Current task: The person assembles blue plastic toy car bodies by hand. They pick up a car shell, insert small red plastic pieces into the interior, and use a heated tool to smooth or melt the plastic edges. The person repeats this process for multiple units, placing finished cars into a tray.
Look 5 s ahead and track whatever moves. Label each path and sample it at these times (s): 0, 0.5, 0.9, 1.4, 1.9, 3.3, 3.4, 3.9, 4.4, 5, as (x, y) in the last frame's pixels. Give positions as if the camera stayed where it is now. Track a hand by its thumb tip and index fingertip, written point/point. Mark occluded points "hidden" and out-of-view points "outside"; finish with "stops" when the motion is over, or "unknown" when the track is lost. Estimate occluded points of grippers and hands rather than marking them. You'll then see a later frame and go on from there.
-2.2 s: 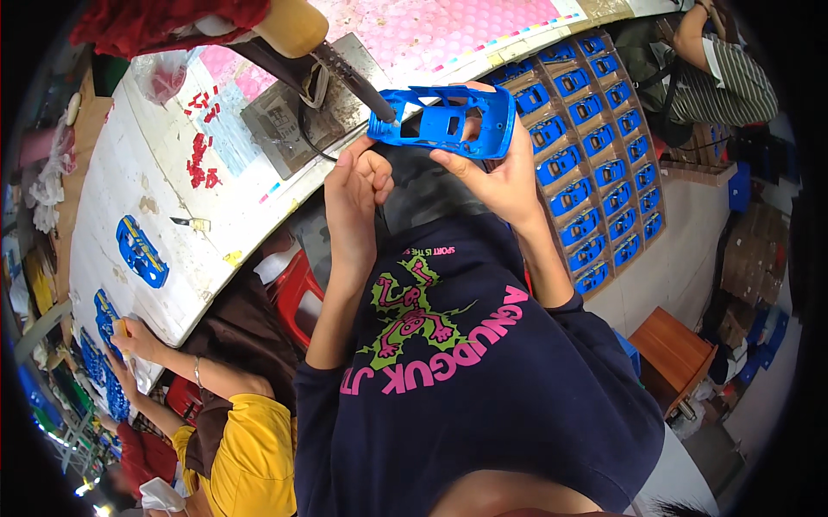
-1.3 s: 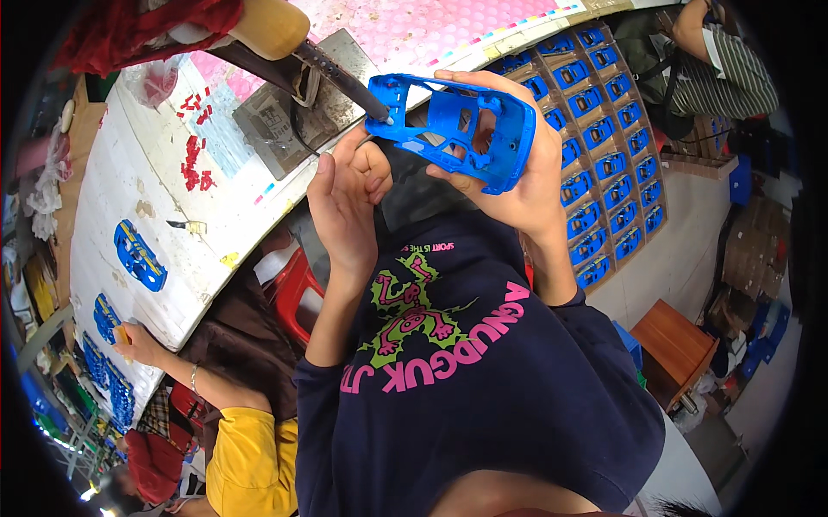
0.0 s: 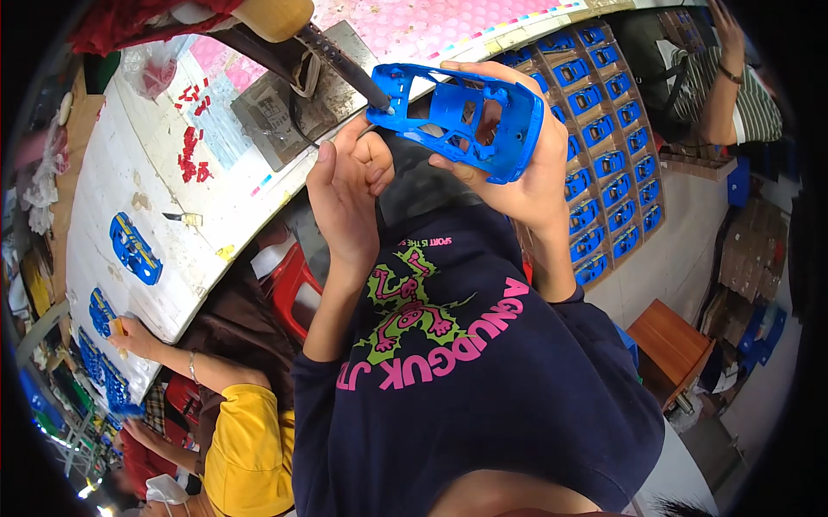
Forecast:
blue toy car shell: (454, 120) (455, 119) (456, 122) (456, 120) (466, 192) (214, 304) (173, 264) (134, 206) (124, 236) (128, 241)
blue toy car shell: hidden hidden hidden hidden outside outside outside outside outside (631, 73)
left hand: (317, 136)/(386, 108) (320, 131)/(387, 106) (317, 136)/(388, 109) (317, 132)/(393, 110) (444, 233)/(414, 201) (200, 319)/(190, 280) (148, 271)/(151, 245) (136, 185)/(125, 202) (144, 165)/(124, 165) (193, 143)/(189, 138)
right hand: (435, 160)/(472, 70) (437, 158)/(473, 68) (435, 162)/(474, 70) (436, 157)/(475, 69) (480, 204)/(493, 169) (543, 57)/(533, 37) (567, 4)/outside outside outside (650, 65)/(626, 42)

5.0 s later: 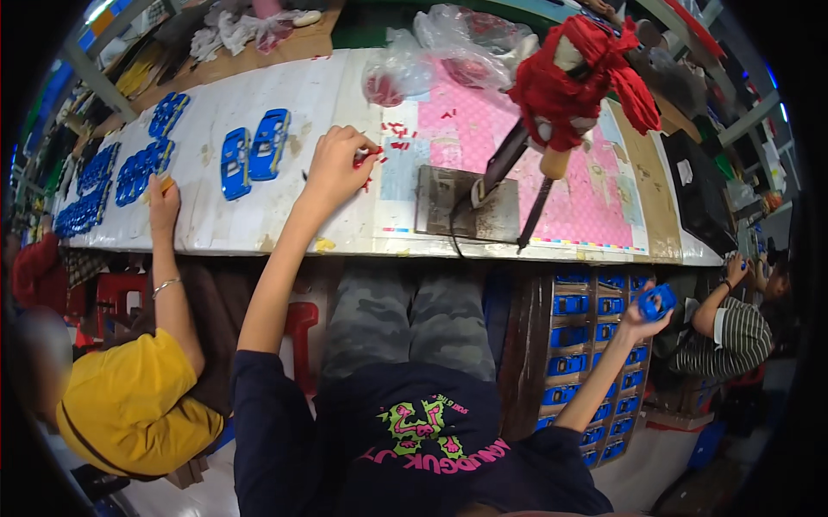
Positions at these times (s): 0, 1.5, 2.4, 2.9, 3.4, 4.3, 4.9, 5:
blue toy car shell: (656, 302) (514, 444) (509, 464) (518, 462) (520, 458) (507, 322) (548, 261) (549, 261)
left hand: (370, 158)/(370, 152) (481, 419)/(493, 411) (475, 432)/(494, 421) (481, 464)/(503, 428) (485, 471)/(509, 414) (458, 332)/(450, 319) (490, 296)/(493, 270) (489, 296)/(493, 269)
right hand: (671, 307)/(662, 286) (546, 482)/(517, 417) (536, 485)/(506, 425) (539, 474)/(500, 411) (539, 467)/(498, 407) (522, 362)/(520, 315) (531, 293)/(571, 259) (531, 294)/(571, 259)

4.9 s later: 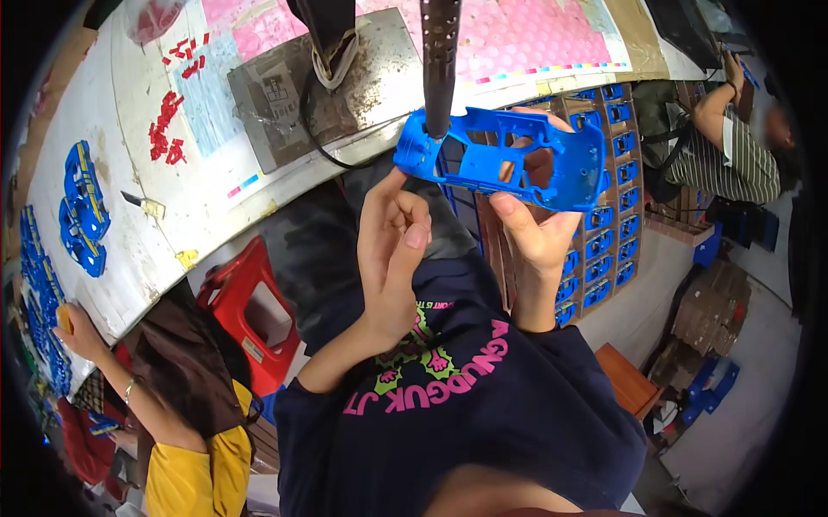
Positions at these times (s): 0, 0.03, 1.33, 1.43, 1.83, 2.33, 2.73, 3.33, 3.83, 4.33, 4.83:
blue toy car shell: (501, 158) (503, 157) (509, 172) (507, 172) (507, 171) (510, 179) (514, 179) (519, 184) (522, 185) (509, 180) (520, 184)
left hand: (415, 225)/(409, 163) (413, 225)/(409, 162) (368, 202)/(414, 135) (369, 201)/(416, 134) (373, 202)/(418, 135) (367, 203)/(422, 135) (364, 200)/(414, 131) (369, 201)/(417, 133) (370, 199)/(418, 131) (374, 201)/(420, 132) (379, 194)/(424, 132)
right hand: (483, 196)/(536, 113) (483, 199)/(537, 114) (469, 203)/(537, 120) (468, 203)/(536, 121) (470, 203)/(532, 119) (467, 213)/(537, 129) (466, 215)/(544, 121) (476, 214)/(553, 124) (482, 214)/(557, 126) unknown

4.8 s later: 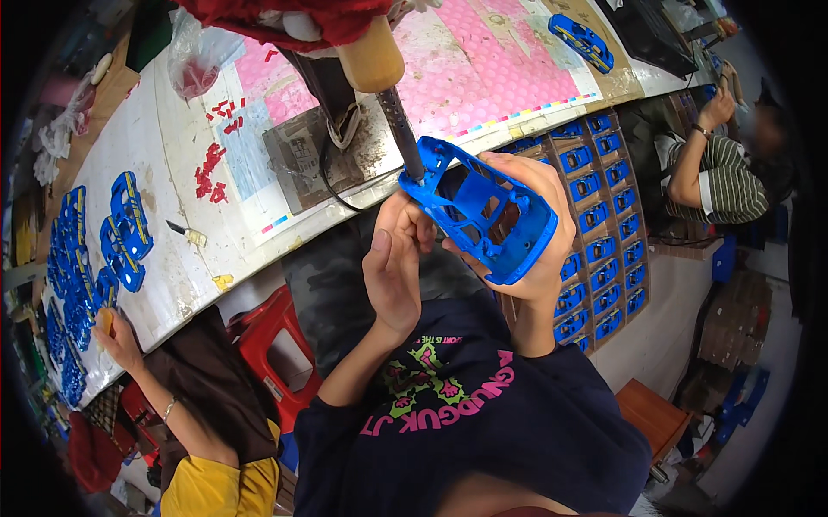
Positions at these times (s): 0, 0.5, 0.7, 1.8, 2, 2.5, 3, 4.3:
blue toy car shell: (479, 208) (469, 215) (450, 255) (164, 201) (175, 183) (149, 174) (136, 191) (136, 191)
left hand: (378, 227)/(416, 182) (403, 232)/(425, 208) (407, 268)/(409, 256) (160, 184)/(158, 178) (176, 163)/(162, 165) (161, 154)/(135, 169) (178, 196)/(153, 195) (219, 183)/(216, 183)
right hand: (459, 235)/(499, 161) (448, 245)/(485, 181) (442, 281)/(471, 230) (638, 480)/(618, 469) (629, 494)/(615, 485) (554, 479)/(546, 438) (562, 151)/(575, 160) (565, 47)/(596, 43)

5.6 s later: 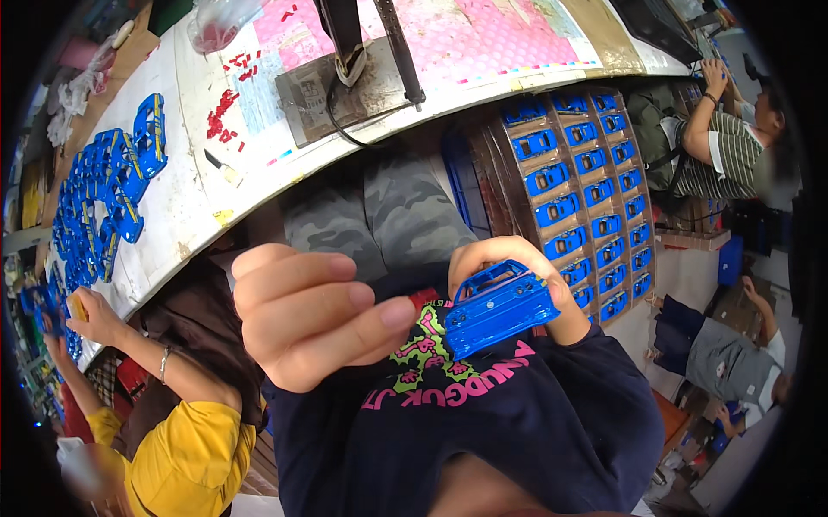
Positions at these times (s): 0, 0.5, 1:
blue toy car shell: (499, 309) (515, 242) (420, 293)
small red plastic piece: (422, 299) (388, 267) (366, 237)
left hand: (421, 306)/(400, 312) (387, 257)/(369, 272) (364, 233)/(341, 239)
right hand: (569, 294)/(454, 279) (608, 249)/(484, 210) (564, 262)/(454, 239)

